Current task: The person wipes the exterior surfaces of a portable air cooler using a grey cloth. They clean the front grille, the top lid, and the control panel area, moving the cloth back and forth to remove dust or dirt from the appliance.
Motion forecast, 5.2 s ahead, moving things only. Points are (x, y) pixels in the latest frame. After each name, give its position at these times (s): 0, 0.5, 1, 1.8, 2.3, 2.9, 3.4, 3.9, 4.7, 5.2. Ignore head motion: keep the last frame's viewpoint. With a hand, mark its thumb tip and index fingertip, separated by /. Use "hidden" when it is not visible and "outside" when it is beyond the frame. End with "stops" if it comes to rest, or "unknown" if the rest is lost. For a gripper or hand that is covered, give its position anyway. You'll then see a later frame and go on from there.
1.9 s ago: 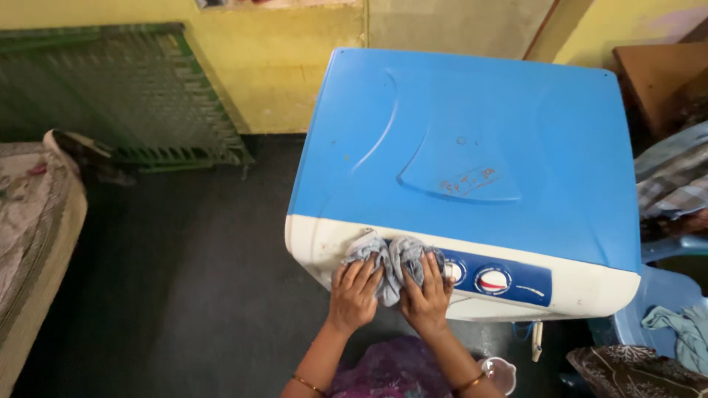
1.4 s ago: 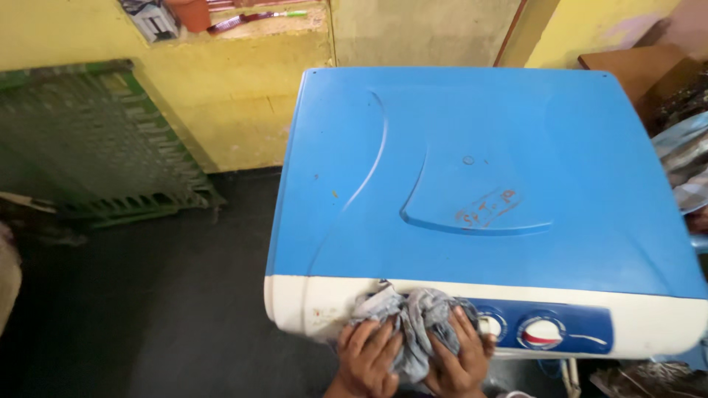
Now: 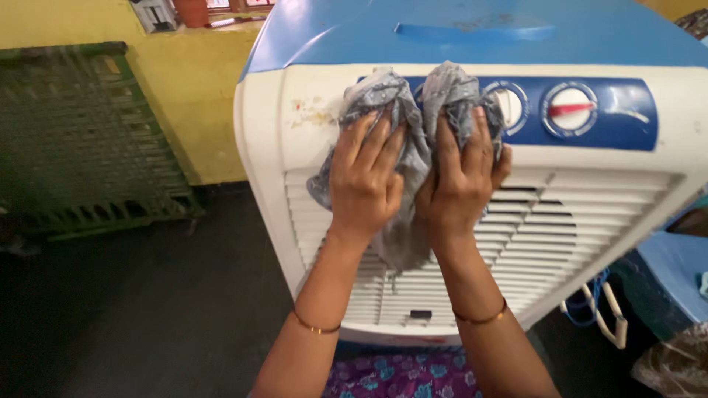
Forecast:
grey cloth: (409, 157) (398, 201) (344, 147) (348, 215) (374, 189) (427, 173) (421, 175) (441, 162) (451, 188) (486, 166)
left hand: (392, 169)/(398, 129) (378, 185)/(389, 160) (329, 118)/(328, 82) (322, 193)/(320, 161) (353, 171)/(355, 142) (408, 159)/(408, 118) (398, 155)/(399, 102) (395, 172)/(400, 128) (413, 163)/(429, 122) (479, 142)/(487, 106)
right hand: (443, 156)/(442, 117) (422, 190)/(412, 165) (357, 108)/(360, 70) (384, 204)/(372, 186) (396, 172)/(379, 152) (448, 165)/(454, 135) (442, 144)/(431, 119) (449, 93)/(442, 67) (535, 156)/(526, 130) (511, 156)/(512, 123)

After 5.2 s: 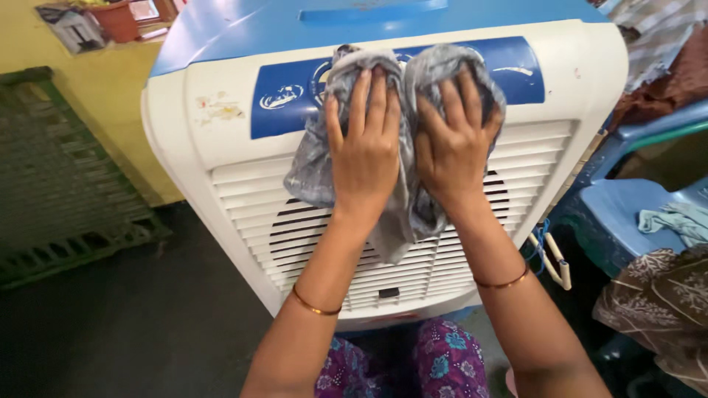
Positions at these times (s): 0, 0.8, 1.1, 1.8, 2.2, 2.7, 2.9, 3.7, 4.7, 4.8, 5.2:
grey cloth: (403, 144) (416, 156) (469, 153) (453, 154) (456, 150) (458, 151) (453, 158) (433, 172) (296, 198) (308, 199) (386, 182)
left hand: (390, 122)/(390, 88) (406, 146)/(413, 114) (454, 107)/(445, 59) (450, 138)/(448, 108) (441, 148)/(448, 125) (437, 157)/(448, 134) (435, 164)/(446, 140) (413, 192)/(417, 168) (273, 172)/(266, 153) (284, 167)/(285, 148) (371, 165)/(383, 133)
right hand: (426, 131)/(421, 101) (442, 139)/(440, 116) (511, 72)/(507, 63) (483, 123)/(478, 102) (491, 83)/(486, 66) (532, 87)/(541, 65) (499, 112)/(519, 89) (435, 142)/(440, 115) (310, 174)/(285, 149) (326, 172)/(306, 150) (442, 144)/(439, 121)

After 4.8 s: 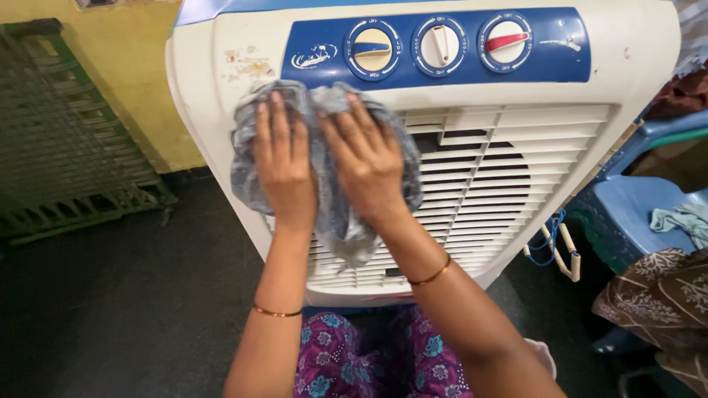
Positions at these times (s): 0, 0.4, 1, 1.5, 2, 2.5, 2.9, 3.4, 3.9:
grey cloth: (323, 164) (404, 151) (369, 134) (364, 141) (367, 137) (436, 109) (428, 128) (437, 120) (442, 145)
left hand: (299, 130)/(301, 109) (389, 133)/(405, 98) (327, 113)/(331, 69) (329, 114)/(342, 69) (332, 114)/(342, 74) (403, 78)/(411, 40) (413, 93)/(418, 59) (407, 104)/(415, 77) (420, 114)/(431, 78)
right hand: (344, 136)/(325, 111) (465, 114)/(465, 88) (401, 66)/(409, 16) (411, 89)/(418, 44) (413, 89)/(415, 50) (480, 34)/outside (464, 85)/(466, 53) (474, 37)/(472, 1) (502, 88)/(503, 73)

